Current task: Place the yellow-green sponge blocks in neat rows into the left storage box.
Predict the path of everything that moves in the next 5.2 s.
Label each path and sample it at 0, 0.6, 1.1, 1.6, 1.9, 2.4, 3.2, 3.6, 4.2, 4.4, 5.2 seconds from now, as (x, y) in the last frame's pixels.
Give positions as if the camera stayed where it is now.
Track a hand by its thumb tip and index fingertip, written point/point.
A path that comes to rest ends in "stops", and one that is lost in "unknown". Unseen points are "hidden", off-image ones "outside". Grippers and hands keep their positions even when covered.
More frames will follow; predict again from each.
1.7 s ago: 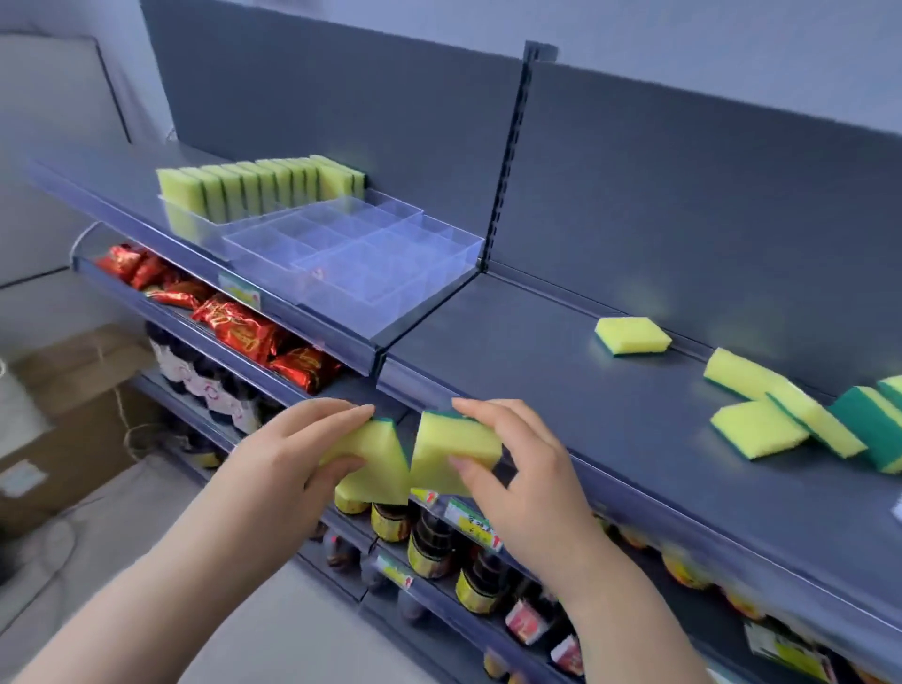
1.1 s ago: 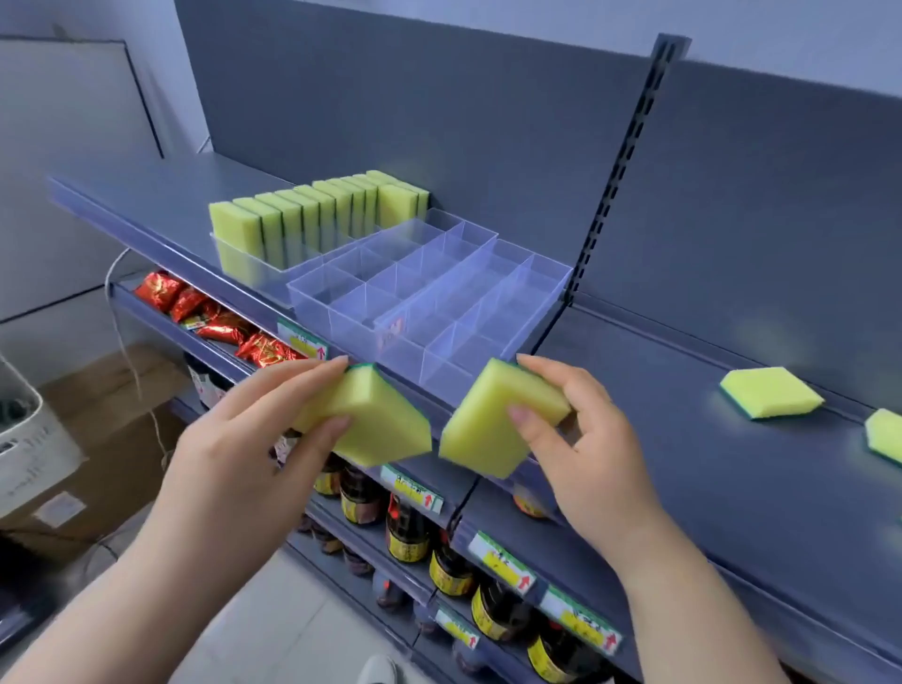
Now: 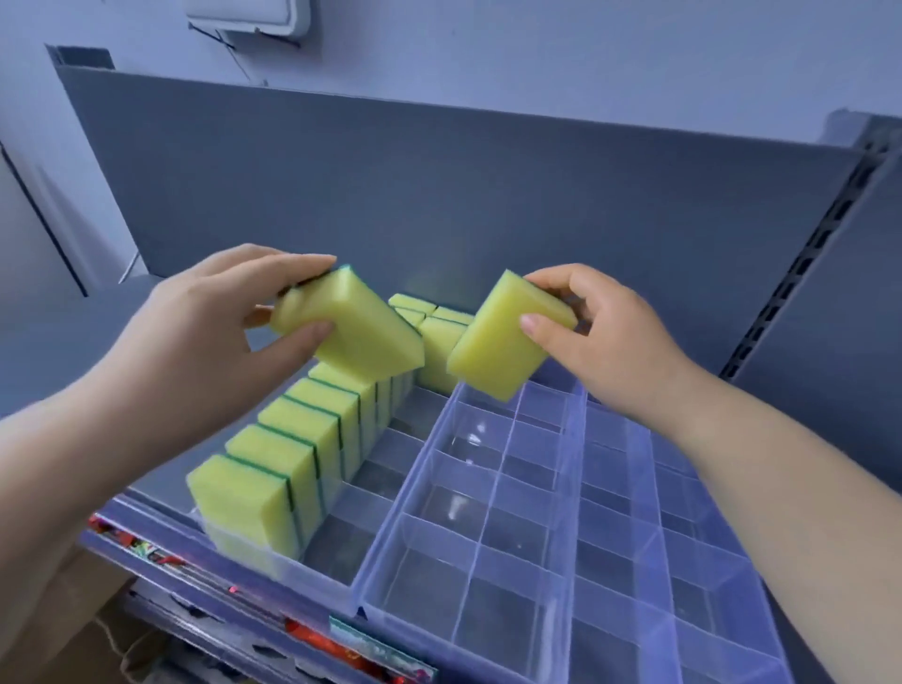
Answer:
yellow-green sponge: (352, 324) (294, 277) (286, 275) (333, 281) (407, 323) (419, 353) (423, 383) (418, 383) (411, 395) (411, 395) hidden
yellow-green sponge: (509, 334) (458, 336) (445, 360) (429, 372) (442, 337) (442, 337) (442, 337) (442, 337) (442, 337) (442, 337) hidden
left hand: (337, 327)/(354, 265) (279, 276)/(277, 230) (274, 273)/(270, 231) (316, 271)/(325, 232) (385, 306)/(404, 276) (417, 336)/(443, 308) (423, 355)/(421, 345) (420, 344)/(434, 344) (562, 574)/(604, 524) outside outside
right hand: (525, 313)/(517, 282) (459, 313)/(459, 290) (439, 340)/(447, 314) (438, 333)/(444, 340) (493, 313)/(483, 306) (485, 341)/(466, 334) (485, 359)/(458, 340) (478, 363)/(455, 343) (620, 606)/(592, 534) outside outside

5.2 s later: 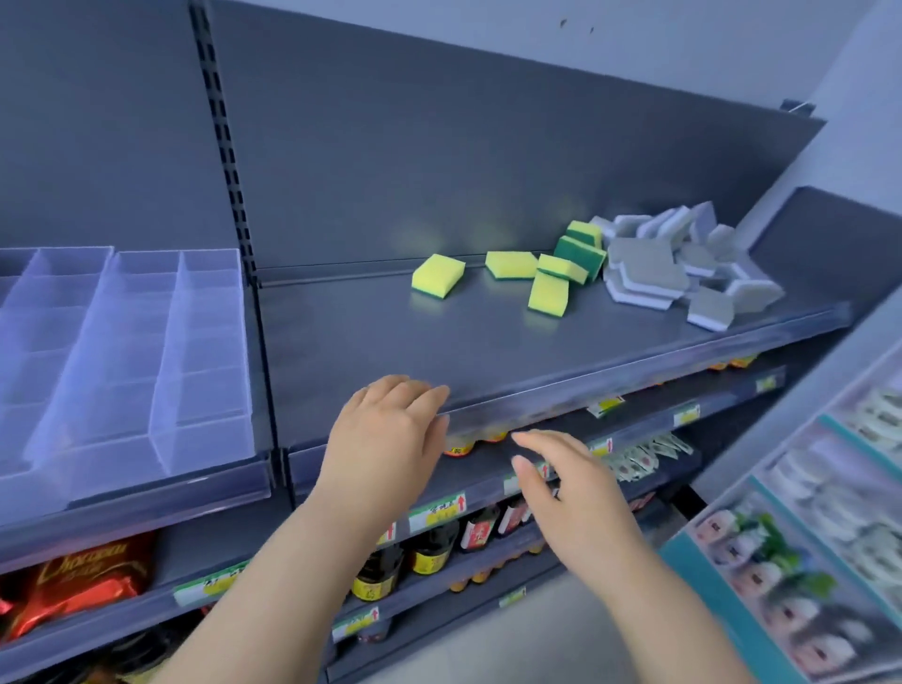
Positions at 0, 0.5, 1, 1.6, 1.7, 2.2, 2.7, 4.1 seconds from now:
yellow-green sponge: (548, 293) (548, 293) (548, 293) (531, 300) (534, 301) (548, 293) (560, 267) outside
yellow-green sponge: (561, 268) (561, 268) (561, 268) (568, 283) (575, 285) (598, 300) (618, 272) (283, 472)
left hand: (437, 417)/(434, 405) (507, 346)/(501, 338) (561, 304)/(548, 284) (535, 300)/(532, 282) (542, 296)/(534, 286) (559, 289)/(533, 249) (570, 271)/(560, 237) outside
right hand: (515, 454)/(504, 427) (582, 366)/(574, 348) (612, 279)/(599, 266) (580, 279)/(574, 274) (585, 285)/(582, 273) (606, 301)/(591, 269) (621, 274)/(624, 241) (304, 485)/(260, 414)

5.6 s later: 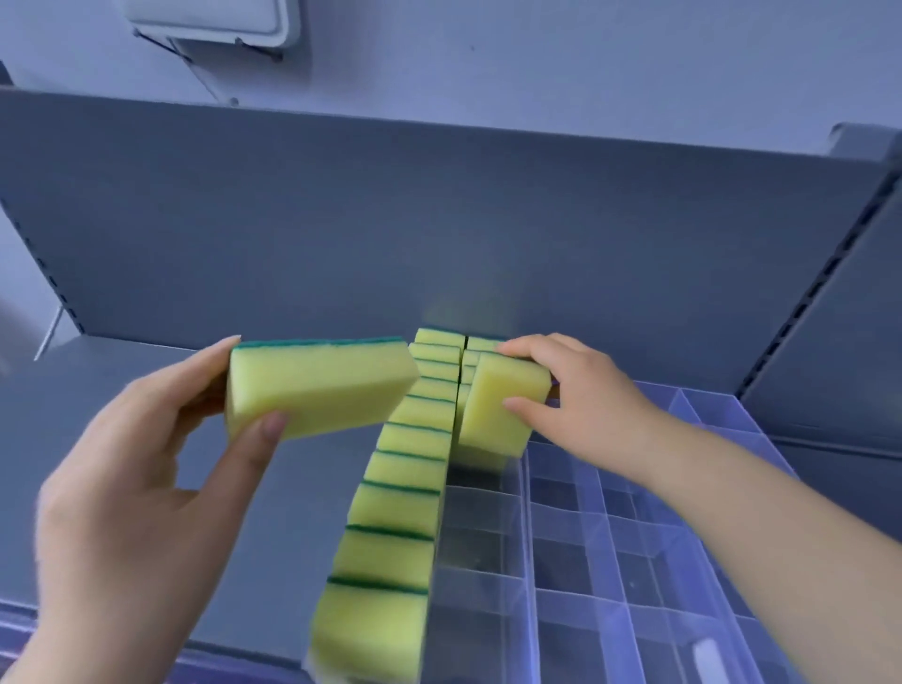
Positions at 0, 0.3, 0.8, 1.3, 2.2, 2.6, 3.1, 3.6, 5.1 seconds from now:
yellow-green sponge: (321, 386) (331, 377) (309, 394) (336, 401) (484, 448) (490, 480) (492, 487) hidden hidden
yellow-green sponge: (502, 405) (488, 416) (480, 438) (480, 448) (491, 435) (497, 429) (497, 429) (497, 429) hidden
left hand: (264, 416)/(239, 337) (276, 395)/(269, 330) (249, 413)/(246, 338) (279, 418)/(275, 341) (492, 430)/(517, 381) (481, 445)/(498, 425) (500, 454)/(521, 404) (634, 591)/(647, 510) outside
right hand: (503, 394)/(490, 343) (494, 406)/(485, 354) (488, 427)/(468, 378) (489, 443)/(486, 401) (578, 414)/(532, 409) (571, 425)/(519, 416) (552, 446)/(502, 434) (730, 600)/(671, 538) outside

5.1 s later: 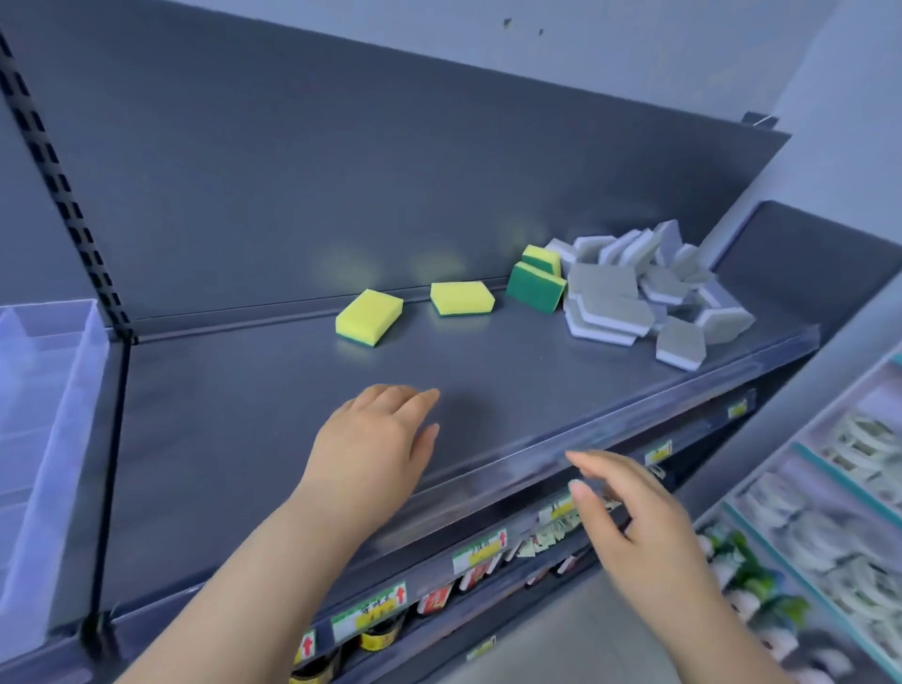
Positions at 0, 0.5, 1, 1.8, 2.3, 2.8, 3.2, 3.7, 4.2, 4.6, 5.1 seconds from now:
yellow-green sponge: (368, 317) (368, 317) (422, 343) (466, 347) (518, 335) (528, 356) (555, 344) (519, 437) outside outside hidden
yellow-green sponge: (461, 298) (461, 298) (461, 297) (540, 341) (587, 318) (610, 337) (617, 333) (610, 398) outside outside outside
left hand: (426, 436)/(424, 411) (406, 333)/(386, 296) (455, 329)/(433, 335) (497, 347)/(466, 297) (552, 315)/(529, 283) (559, 347)/(553, 311) (606, 333)/(586, 316) (598, 432)/(564, 394) outside unknown
right hand: (570, 488)/(556, 456) (525, 322)/(508, 309) (475, 305)/(470, 302) (542, 333)/(532, 308) (591, 320)/(590, 283) (607, 331)/(616, 307) (617, 337)/(622, 306) (607, 412)/(622, 367) outside outside outside

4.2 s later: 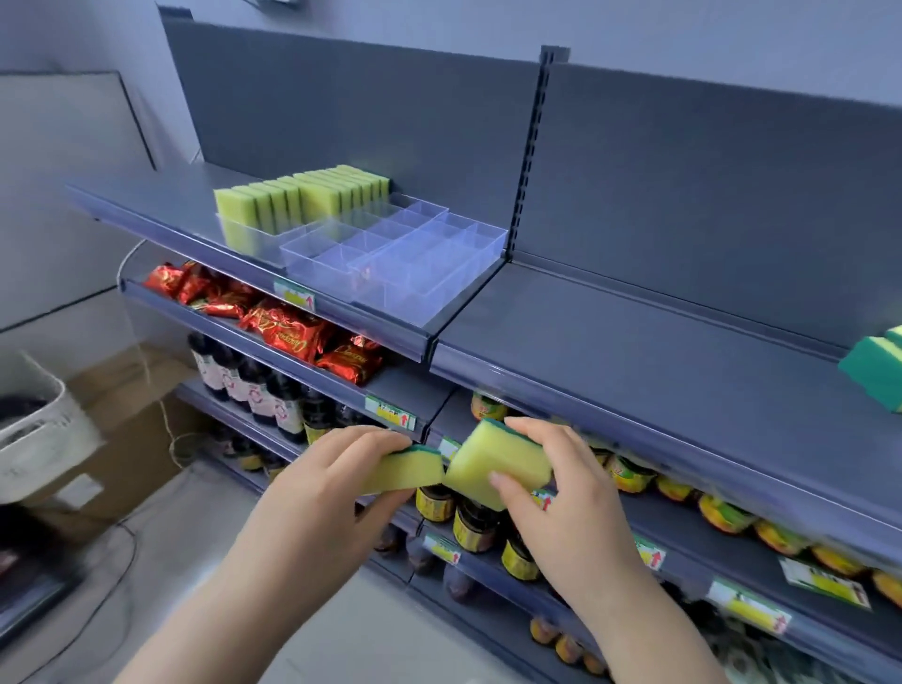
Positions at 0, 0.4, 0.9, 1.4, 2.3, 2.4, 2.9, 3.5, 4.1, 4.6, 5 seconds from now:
yellow-green sponge: (403, 470) (297, 394) (254, 230) (221, 148) (240, 144) (238, 143) (233, 142) (261, 163) (276, 184) (275, 197) (279, 199)
yellow-green sponge: (498, 464) (392, 371) (349, 209) (303, 164) (289, 171) (287, 170) (299, 203) hidden hidden (299, 183) (299, 183)
left hand: (410, 495)/(408, 444) (300, 404)/(304, 366) (259, 232)/(247, 208) (212, 153)/(205, 122) (222, 135)/(236, 123) (222, 134)/(234, 121) (215, 131)/(228, 120) (271, 170)/(284, 152) (293, 178)/(313, 173) (292, 182)/(299, 193) (297, 189)/(309, 195)
right hand: (489, 477)/(496, 425) (396, 385)/(397, 341) (355, 218)/(360, 187) (319, 177)/(317, 143) (306, 175)/(309, 151) (304, 174)/(307, 151) (313, 213)/(316, 189) (340, 198)/(318, 186) (342, 206)/(328, 199) (322, 191)/(316, 191) (312, 195)/(310, 195)

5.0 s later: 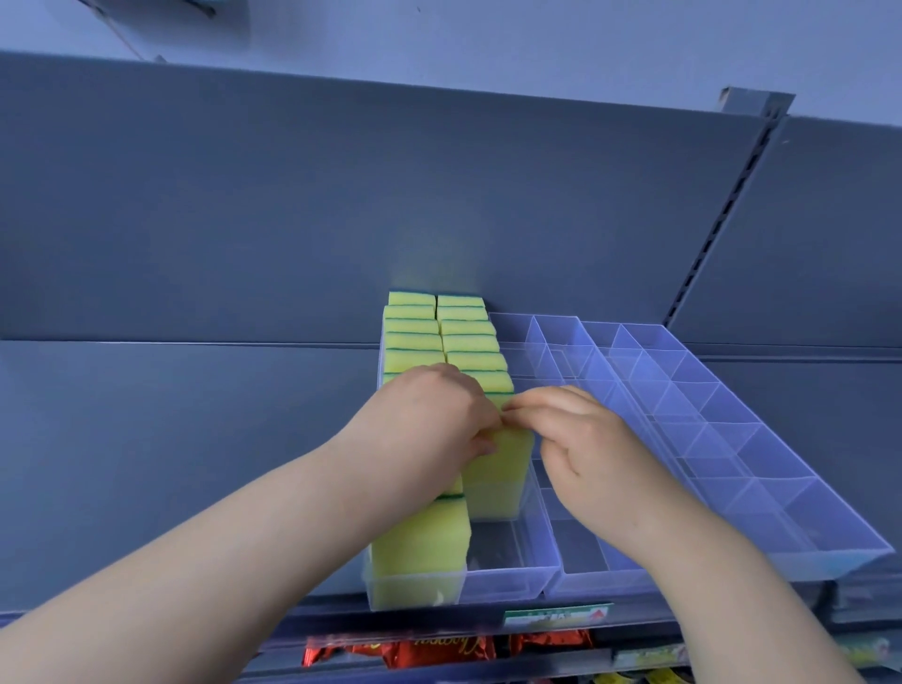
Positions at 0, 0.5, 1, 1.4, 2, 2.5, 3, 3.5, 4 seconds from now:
yellow-green sponge: (499, 468) (465, 441) stops
left hand: (508, 425)/(504, 417) (678, 532)/(636, 505) outside outside outside outside outside outside outside
right hand: (559, 430)/(493, 411) (709, 502)/(656, 467) outside outside outside outside outside outside outside

